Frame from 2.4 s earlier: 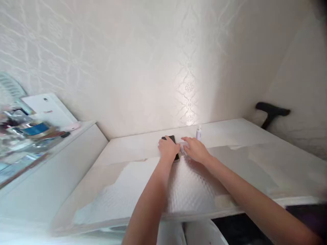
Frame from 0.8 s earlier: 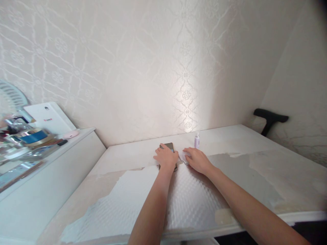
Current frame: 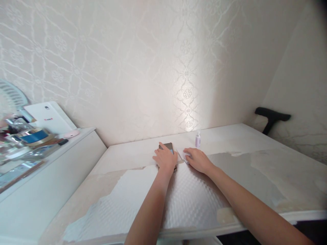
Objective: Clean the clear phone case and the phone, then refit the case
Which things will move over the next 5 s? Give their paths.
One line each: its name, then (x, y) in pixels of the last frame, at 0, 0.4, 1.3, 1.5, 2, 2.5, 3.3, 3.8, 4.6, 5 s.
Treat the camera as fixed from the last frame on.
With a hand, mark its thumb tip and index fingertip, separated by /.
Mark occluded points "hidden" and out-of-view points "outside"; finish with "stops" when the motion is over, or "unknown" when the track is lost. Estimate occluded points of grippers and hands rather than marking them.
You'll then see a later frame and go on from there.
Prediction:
black smartphone: (169, 148) (169, 157) (168, 157) (167, 158) (168, 157) (164, 150) (164, 150) (164, 150) (168, 157) (164, 157)
clear phone case with illustrated back: (175, 169) (171, 171) (170, 172) (170, 173) (169, 173) hidden hidden (172, 172) (172, 173) (167, 176)
white tissue: (183, 154) (183, 154) (179, 154) (183, 153) (184, 154) (178, 152) (187, 161) (186, 156) (184, 171) (184, 171)
left hand: (174, 151)/(160, 143) (168, 152)/(157, 146) (165, 153)/(164, 147) (161, 154)/(160, 149) (163, 152)/(162, 148) (186, 159)/(177, 143) (184, 161)/(187, 162) (171, 154)/(173, 152) (159, 150)/(159, 150) (160, 147)/(164, 149)
right hand: (187, 156)/(184, 153) (185, 157)/(183, 153) (181, 151)/(179, 152) (187, 151)/(186, 152) (189, 151)/(189, 154) (182, 148)/(181, 151) (193, 146)/(193, 148) (194, 141)/(194, 140) (175, 162)/(173, 147) (174, 156)/(176, 146)

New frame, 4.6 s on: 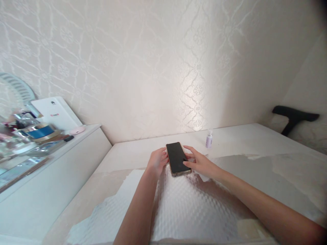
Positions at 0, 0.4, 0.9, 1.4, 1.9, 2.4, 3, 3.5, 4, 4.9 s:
black smartphone: (178, 158) (174, 157) (185, 165) (184, 171) (184, 172) (185, 171) (188, 168) (188, 169) (187, 169) (185, 166)
clear phone case with illustrated back: (181, 174) (176, 178) (188, 191) (187, 199) (186, 200) (188, 199) (186, 193) (185, 194) (184, 193) (184, 190)
left hand: (167, 149)/(167, 149) (168, 147)/(172, 149) (174, 141)/(182, 145) (172, 146)/(176, 152) (174, 149)/(183, 152) unknown
right hand: (184, 163)/(181, 147) (184, 157)/(185, 145) (192, 145)/(186, 143) (187, 151)/(182, 150) (188, 152)/(182, 151) (189, 151)/(185, 150) (197, 143)/(195, 148) (199, 146)/(198, 149) (199, 146)/(197, 147) (193, 147)/(189, 151)

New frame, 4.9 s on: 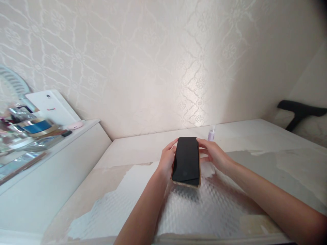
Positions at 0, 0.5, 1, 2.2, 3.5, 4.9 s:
black smartphone: (186, 161) (191, 152) (198, 141) (156, 151) (154, 152) (154, 152)
clear phone case with illustrated back: (185, 185) (189, 180) (181, 160) (188, 163) stops
small lilac spray bottle: (212, 135) (212, 135) hidden (212, 136) (193, 139) (226, 134)
left hand: (181, 148)/(180, 139) (181, 147)/(181, 142) (173, 142)/(174, 138) (153, 149)/(150, 146) (191, 147)/(191, 157) (201, 153)/(197, 150)
right hand: (195, 143)/(191, 146) (200, 137)/(200, 143) (209, 130)/(212, 139) (209, 131)/(209, 130) (212, 133)/(212, 132) (223, 120)/(215, 133)

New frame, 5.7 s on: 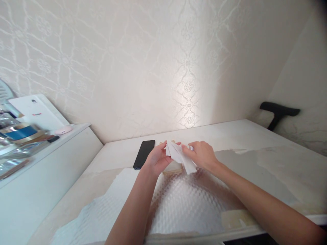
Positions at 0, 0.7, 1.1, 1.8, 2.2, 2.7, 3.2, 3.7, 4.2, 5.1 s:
clear phone case with illustrated back: (173, 167) (173, 167) (173, 167) (173, 167) (173, 167) (171, 157) (177, 157) (170, 150) (181, 157) (176, 154)
white tissue: (180, 156) (177, 151) (166, 145) (171, 148) (183, 148) (188, 148) (183, 150) (177, 161) (182, 149) (194, 142)
small lilac spray bottle: (192, 148) (192, 146) (196, 139) stops
left hand: (169, 142)/(174, 141) (165, 140)/(173, 138) (155, 139)/(163, 134) (164, 138)/(167, 141) (166, 145)/(164, 145) (163, 156)/(159, 147) (175, 146)/(184, 145) (164, 145)/(178, 141) (177, 145)/(191, 147) (172, 142)/(189, 147)
right hand: (182, 146)/(192, 157) (184, 143)/(193, 153) (191, 140)/(192, 140) (176, 156)/(176, 143) (191, 139)/(186, 138) (185, 147)/(184, 142) (179, 150)/(176, 149) (174, 164)/(168, 164) (182, 148)/(178, 149) (190, 140)/(190, 142)

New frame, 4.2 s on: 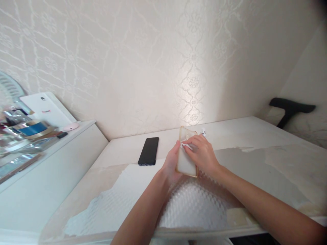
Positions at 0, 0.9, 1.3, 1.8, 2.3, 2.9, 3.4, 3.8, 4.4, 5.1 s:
clear phone case with illustrated back: (186, 154) (184, 150) (168, 141) (185, 152) (183, 152) (175, 148) (170, 145) (165, 142) (165, 140) (183, 141)
white tissue: (186, 146) (198, 139) (183, 158) (187, 144) (204, 130) (192, 140) (190, 149) (184, 151) (183, 155) (193, 149)
left hand: (181, 142)/(195, 144) (177, 139)/(193, 144) (159, 136)/(175, 133) (178, 140)/(194, 141) (191, 147)/(186, 138) unknown
right hand: (186, 145)/(183, 146) (195, 138)/(194, 139) (180, 158)/(178, 158) (188, 144)/(185, 144) (206, 128)/(203, 126) (192, 140)/(186, 138) (188, 145)/(182, 144) (183, 152)/(180, 149) (181, 157)/(181, 155) (189, 143)/(191, 143)

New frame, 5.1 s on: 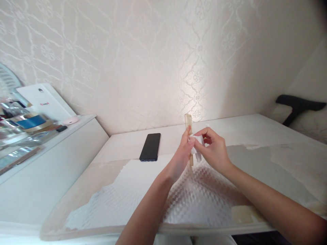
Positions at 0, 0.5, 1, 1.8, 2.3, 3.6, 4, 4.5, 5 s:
black smartphone: (151, 147) (151, 147) (151, 147) (151, 147) (151, 147) (151, 147) (154, 140) (154, 141) hidden
clear phone case with illustrated back: (189, 136) (193, 131) (196, 134) (192, 140) (183, 138) (177, 147) (176, 151) stops
white tissue: (197, 145) (202, 136) (214, 134) (190, 142) (196, 134) (182, 155) (184, 154) (184, 155) (187, 147)
left hand: (194, 138)/(195, 126) (202, 154)/(202, 129) (193, 156)/(204, 133) (187, 142)/(184, 124) (174, 133)/(177, 124) (179, 147)/(176, 141) (161, 144)/(152, 137) (158, 146)/(148, 140) unknown
right hand: (193, 139)/(195, 139) (201, 131)/(204, 132) (216, 120)/(219, 124) (195, 142)/(188, 140) (198, 136)/(192, 134) (186, 154)/(179, 154) (186, 154)/(180, 154) (186, 155)/(180, 155) (189, 147)/(183, 146)

